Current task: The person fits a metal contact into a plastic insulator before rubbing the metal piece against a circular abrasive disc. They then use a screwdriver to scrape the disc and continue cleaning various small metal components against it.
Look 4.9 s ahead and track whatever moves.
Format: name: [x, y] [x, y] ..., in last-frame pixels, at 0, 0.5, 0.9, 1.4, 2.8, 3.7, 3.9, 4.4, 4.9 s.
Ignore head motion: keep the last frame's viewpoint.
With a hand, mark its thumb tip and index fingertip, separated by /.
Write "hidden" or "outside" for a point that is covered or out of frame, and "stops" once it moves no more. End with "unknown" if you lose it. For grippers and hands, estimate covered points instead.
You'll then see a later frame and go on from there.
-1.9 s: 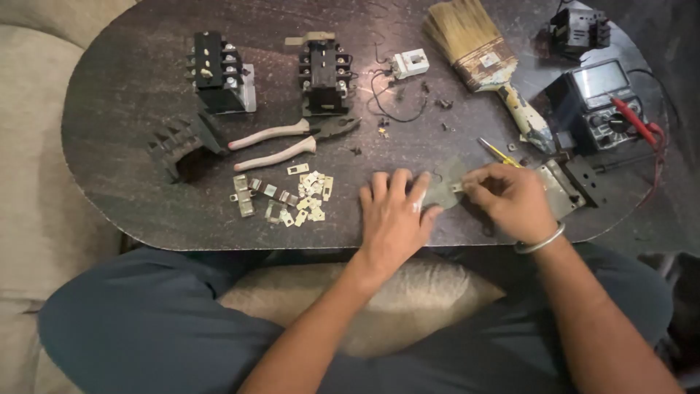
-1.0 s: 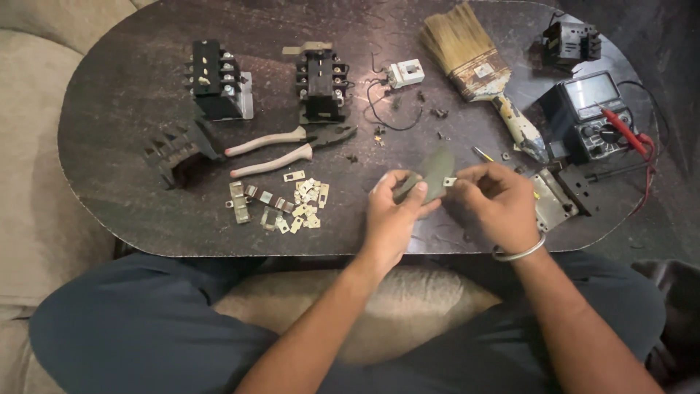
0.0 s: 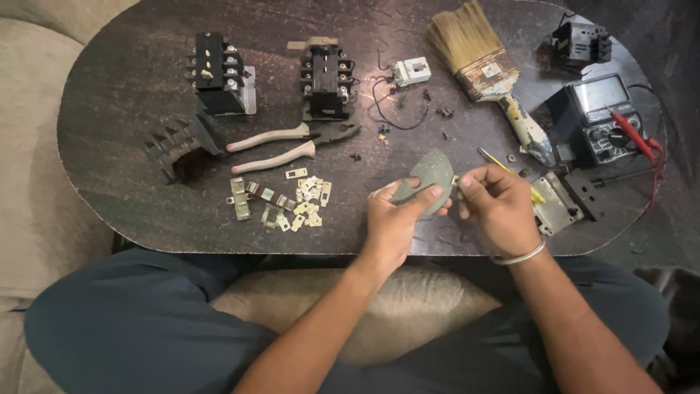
gray-green abrasive disc: [429, 181] [431, 187] [423, 182] [436, 184] [438, 179] [436, 180] [450, 185] [441, 185] [460, 201]
small flat metal contact: [456, 181] [452, 193] [446, 188] [463, 180] [459, 204] [451, 205] [471, 192] [463, 188] [475, 172]
left hand: [436, 189]/[435, 183] [437, 193]/[435, 190] [427, 189]/[424, 186] [442, 191]/[436, 187] [445, 186]/[439, 189] [450, 186]/[444, 200] [460, 188]/[450, 194] [451, 188]/[447, 195] [469, 205]/[461, 207]
right hand: [462, 180]/[460, 188] [458, 189]/[463, 202] [455, 187]/[460, 201] [473, 178]/[475, 191] [471, 194]/[479, 207] [472, 190]/[479, 207] [483, 185]/[484, 201] [478, 183]/[484, 205] [486, 167]/[491, 187]

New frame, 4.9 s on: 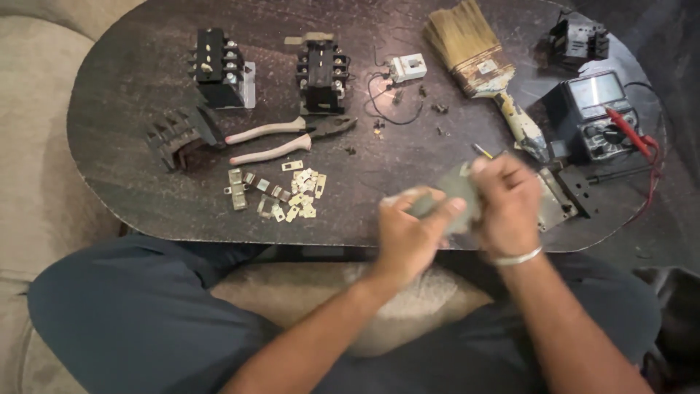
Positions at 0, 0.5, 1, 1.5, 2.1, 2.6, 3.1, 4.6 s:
gray-green abrasive disc: [451, 197] [429, 178] [440, 194] [408, 162] [420, 172] [435, 178] stops
small flat metal contact: [466, 170] [457, 189] [461, 179] [483, 177] [459, 187] [469, 182] [459, 182] [454, 176]
left hand: [459, 201]/[452, 204] [437, 185]/[434, 190] [449, 199]/[442, 205] [412, 165]/[413, 170] [426, 180]/[422, 182] [440, 188]/[435, 182] [438, 186]/[426, 177] [436, 185]/[426, 181]
right hand: [476, 164]/[482, 184] [470, 178]/[476, 198] [474, 171]/[475, 193] [498, 175]/[493, 186] [463, 195]/[474, 183] [469, 189]/[473, 177] [467, 184]/[467, 177] [460, 183]/[459, 175]

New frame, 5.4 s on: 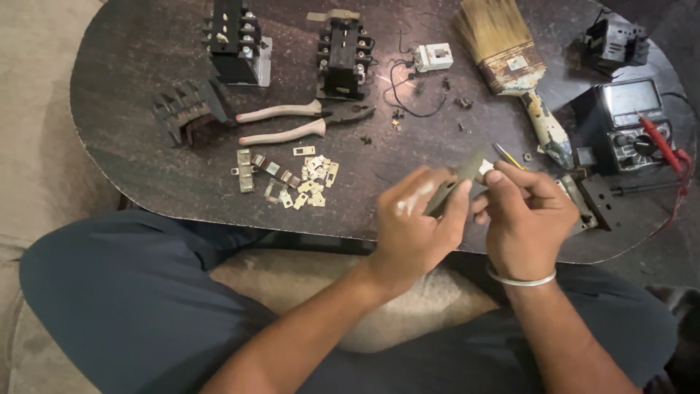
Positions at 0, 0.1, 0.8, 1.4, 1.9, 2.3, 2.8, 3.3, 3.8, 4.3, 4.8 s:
gray-green abrasive disc: [459, 177] [460, 176] [458, 185] [456, 184] [455, 181] [454, 181] [451, 180] stops
small flat metal contact: [486, 169] [482, 172] [477, 178] [478, 178] [476, 181] [473, 183] [468, 181] stops
right hand: [496, 174]/[493, 169] [489, 179]/[489, 175] [486, 187]/[486, 185] [487, 188]/[488, 186] [484, 191]/[484, 188] [481, 191]/[479, 190] [482, 189]/[480, 186] [466, 197]/[465, 193] [484, 189]/[481, 184] [470, 194]/[469, 193] [461, 202]/[462, 199]

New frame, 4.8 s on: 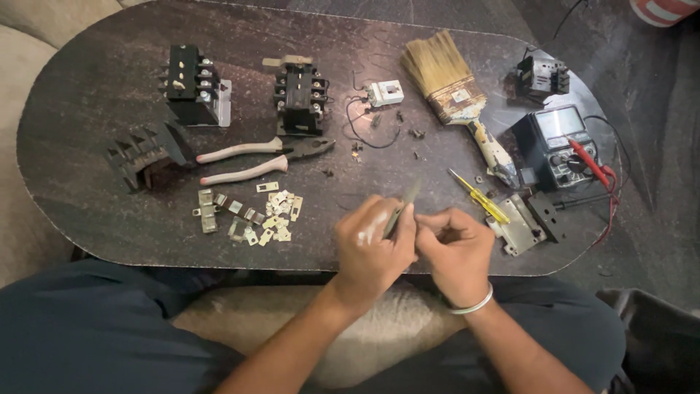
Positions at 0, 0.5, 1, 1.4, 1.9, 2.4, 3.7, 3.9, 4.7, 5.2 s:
gray-green abrasive disc: [401, 208] [409, 214] [399, 208] [408, 205] [378, 205] [385, 214] [392, 219] [392, 219] [413, 199] [400, 200]
small flat metal contact: [420, 207] [425, 208] [427, 202] [429, 197] [418, 189] [418, 187] [401, 198] [374, 194] [366, 205] [374, 204]
left hand: [412, 208]/[404, 208] [420, 213]/[412, 213] [412, 204]/[408, 208] [416, 205]/[409, 203] [385, 205]/[372, 191] [398, 201]/[379, 191] [388, 196]/[388, 195] [366, 192]/[364, 192] [358, 206]/[364, 193] [376, 212]/[376, 206]
right hand: [418, 225]/[419, 222] [429, 212]/[431, 209] [424, 217]/[425, 217] [440, 204]/[441, 203] [431, 198]/[426, 186] [429, 197]/[425, 185] [410, 205]/[417, 192] [395, 248]/[403, 184] [412, 210]/[422, 200] [398, 206]/[402, 179]

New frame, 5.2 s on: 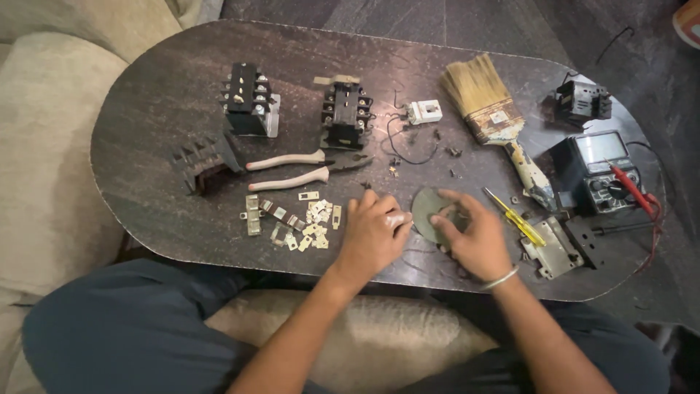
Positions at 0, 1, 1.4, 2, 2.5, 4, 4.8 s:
gray-green abrasive disc: [435, 214] [437, 213] [437, 210] [433, 221] [434, 222] [437, 235] [440, 222]
right hand: [432, 220]/[437, 194] [434, 216]/[438, 186] [435, 213]/[442, 183] [431, 227]/[432, 199] [431, 227]/[430, 200] [434, 242]/[426, 212] [440, 227]/[439, 200]

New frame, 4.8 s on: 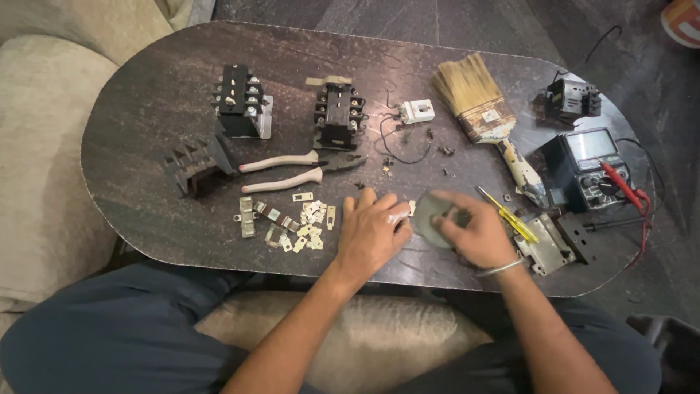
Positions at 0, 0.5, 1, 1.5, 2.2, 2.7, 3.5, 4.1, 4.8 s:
gray-green abrasive disc: [436, 219] [451, 204] [462, 207] [467, 202] [446, 215] [447, 226] [432, 223] [422, 228] [428, 226]
small flat metal contact: [411, 208] [412, 210] [418, 210] [424, 210] hidden hidden [430, 216] [429, 216] hidden
left hand: [406, 224]/[405, 217] [410, 222]/[405, 211] [418, 216]/[416, 210] [408, 202]/[423, 199] [418, 217]/[414, 188] [424, 214]/[419, 173] [425, 234]/[417, 215] [425, 249]/[424, 217] [424, 251]/[422, 220]
right hand: [437, 224]/[435, 197] [451, 210]/[460, 177] [460, 208]/[469, 197] [471, 210]/[479, 204] [449, 222]/[461, 184] [436, 230]/[431, 209] [437, 239]/[433, 217] [440, 226]/[439, 217] [442, 224]/[444, 219]

